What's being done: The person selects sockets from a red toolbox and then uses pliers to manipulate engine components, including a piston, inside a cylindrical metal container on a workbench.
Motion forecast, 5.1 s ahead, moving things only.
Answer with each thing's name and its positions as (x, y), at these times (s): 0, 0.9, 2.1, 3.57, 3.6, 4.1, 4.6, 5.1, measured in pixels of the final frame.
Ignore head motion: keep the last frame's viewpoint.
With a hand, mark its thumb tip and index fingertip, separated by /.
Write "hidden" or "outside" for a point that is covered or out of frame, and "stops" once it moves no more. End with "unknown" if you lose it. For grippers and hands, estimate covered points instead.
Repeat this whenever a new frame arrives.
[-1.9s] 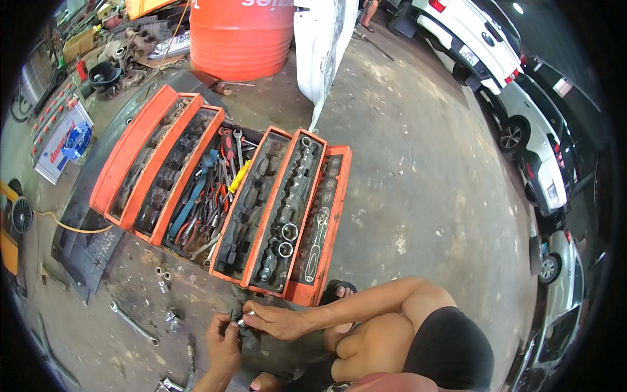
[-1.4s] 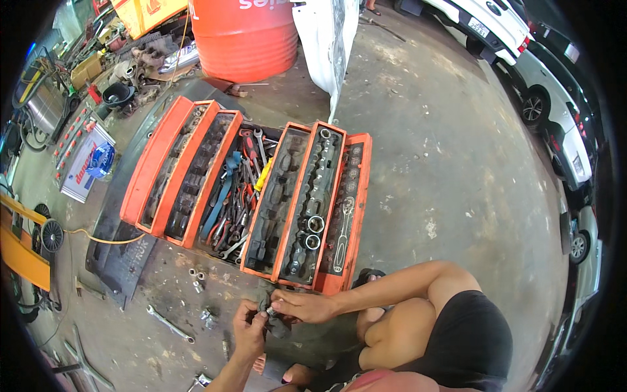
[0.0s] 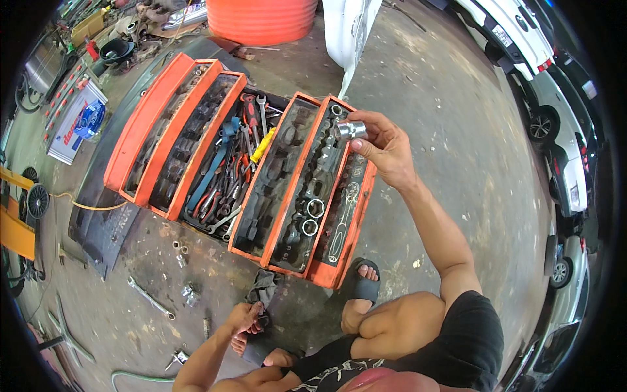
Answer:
chrome socket: (351, 130) (358, 134) (359, 137) (352, 116) (350, 117) (384, 136) (408, 151) (347, 112)
right hand: (352, 144)/(350, 117) (377, 131)/(357, 119) (358, 141)/(345, 125) (351, 119)/(347, 109) (353, 119)/(349, 109) (428, 169)/(426, 175) (405, 141)/(404, 144) (338, 116)/(346, 108)

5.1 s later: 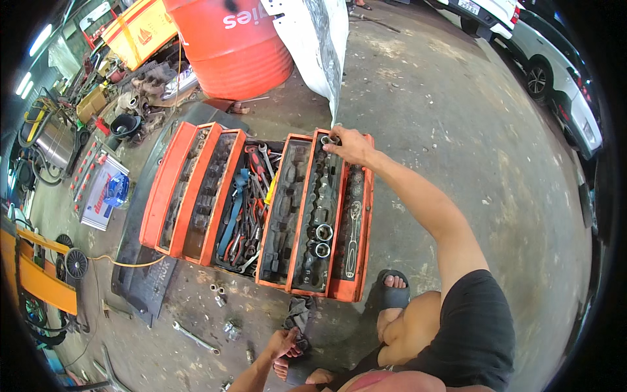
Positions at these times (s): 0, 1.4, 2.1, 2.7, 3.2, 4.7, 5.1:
dirty grey rag: (299, 315) (298, 318) (298, 317) (299, 319) (299, 318) (293, 327) (293, 327)
chrome socket: (334, 140) (339, 140) (320, 135) (320, 165) (317, 203) hidden hidden
left hand: (296, 328)/(295, 344) (296, 329)/(294, 346) (296, 329)/(295, 346) (297, 330)/(296, 347) (297, 329)/(295, 346) (253, 314)/(245, 313) (228, 304)/(210, 295)
right hand: (327, 146)/(332, 137) (339, 146)/(337, 135) (328, 134)/(313, 130) (331, 152)/(318, 152) (322, 208)/(316, 199) (321, 206)/(306, 191) (290, 236)/(278, 222)

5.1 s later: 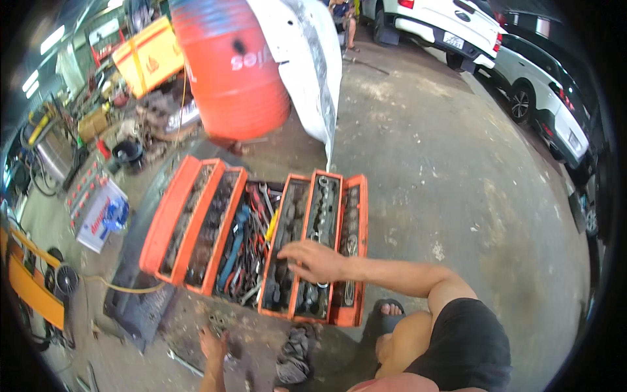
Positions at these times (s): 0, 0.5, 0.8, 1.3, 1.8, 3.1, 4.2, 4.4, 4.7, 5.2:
dirty grey rag: (294, 355) (294, 355) (294, 355) (294, 355) (294, 355) (294, 355) (305, 361) (309, 365) stops
small chrome socket: (213, 332) (209, 335) (213, 337) (211, 340) (243, 319) (254, 343) (279, 351) (292, 357) (293, 366) (292, 363)
left hand: (225, 334)/(207, 324) (214, 335)/(209, 333) (217, 337)/(212, 334) (220, 338)/(214, 339) (252, 316)/(247, 310) (266, 340)/(255, 332) (293, 351)/(283, 344) (303, 361)/(295, 351) (305, 365)/(294, 354) (305, 372)/(300, 362)
right hand: (292, 267)/(281, 254) (347, 112)/(360, 95) (310, 159)/(315, 126) (386, 114)/(384, 119) (249, 308)/(256, 322) (256, 330)/(258, 325) (304, 357)/(310, 351) (303, 356)/(303, 354) (293, 359)/(310, 359) (303, 368)/(317, 360)

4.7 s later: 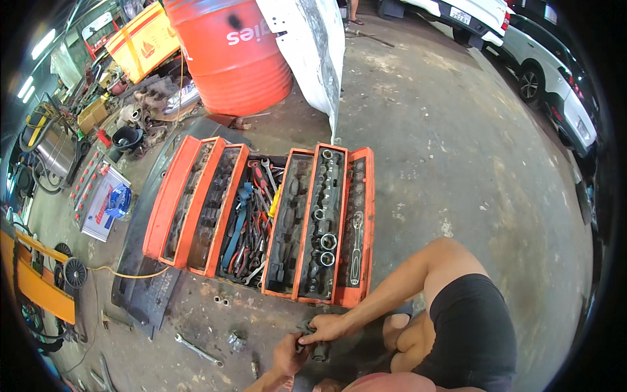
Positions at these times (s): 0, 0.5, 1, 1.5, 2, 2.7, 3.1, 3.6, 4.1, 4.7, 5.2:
dirty grey rag: (317, 346) (320, 342) (332, 341) (330, 340) (318, 332) stops
small chrome socket: (300, 346) (299, 344) (298, 341) (294, 336) (304, 327) (289, 190) (318, 186) (313, 172) (315, 163) (311, 185) (322, 174)
left hand: (312, 344)/(301, 334) (312, 352)/(307, 342) (304, 349)/(297, 338) (301, 341)/(291, 336) (310, 340)/(307, 336) (304, 358)/(302, 342) (307, 349)/(303, 343) (307, 340)/(303, 334) (308, 339)/(305, 333) (315, 343)/(323, 327) (301, 334)/(294, 323)
right hand: (300, 339)/(317, 338) (310, 348)/(324, 340) (301, 353)/(306, 331) (297, 339)/(309, 330) (297, 319)/(302, 321) (288, 188)/(293, 186) (324, 191)/(318, 180) (318, 178)/(312, 167) (326, 157)/(316, 168) (313, 179)/(314, 182) (320, 172)/(321, 172)

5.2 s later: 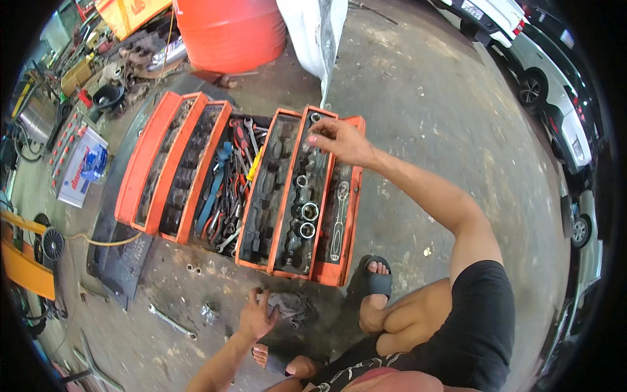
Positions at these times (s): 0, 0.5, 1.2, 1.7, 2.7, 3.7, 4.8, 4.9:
small chrome socket: (312, 140) (315, 129) (293, 135) (312, 122) (306, 127) (338, 131) (311, 139) (311, 139)
left hand: (277, 309)/(270, 297) (270, 335)/(273, 358) (264, 341)/(276, 361) (264, 340)/(276, 360) (269, 338)/(278, 358) (262, 343)/(274, 363) (264, 346)/(276, 358) (267, 345)/(277, 357)
right hand: (311, 138)/(311, 138) (327, 127)/(313, 122) (304, 134)/(292, 131) (316, 128)/(309, 120) (324, 124)/(300, 114) (342, 138)/(339, 124) (326, 131)/(324, 124) (327, 130)/(327, 125)

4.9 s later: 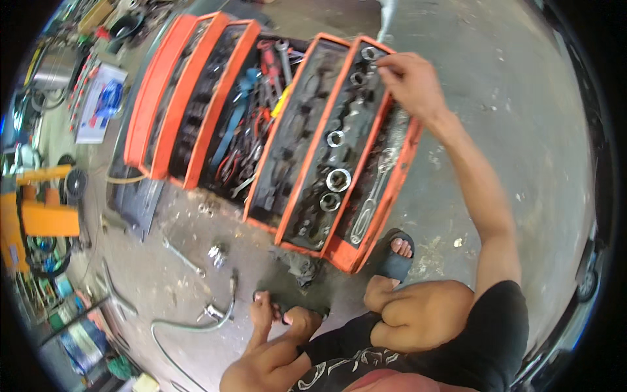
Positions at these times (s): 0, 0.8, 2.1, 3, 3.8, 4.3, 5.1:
large chrome socket: (215, 252) hidden (299, 198) (335, 179) (317, 198) (390, 60) hidden
left hand: (269, 291)/(276, 304) (229, 228)/(220, 217) (307, 224)/(288, 201) (304, 203)/(312, 170) (292, 210)/(300, 201) (299, 242)/(305, 236) (312, 267)/(315, 258)
right hand: (386, 71)/(388, 64) (483, 151)/(485, 127) (301, 189)/(299, 214) (334, 181)/(328, 210) (318, 223)/(309, 194) (389, 73)/(391, 54) (395, 66)/(384, 45)

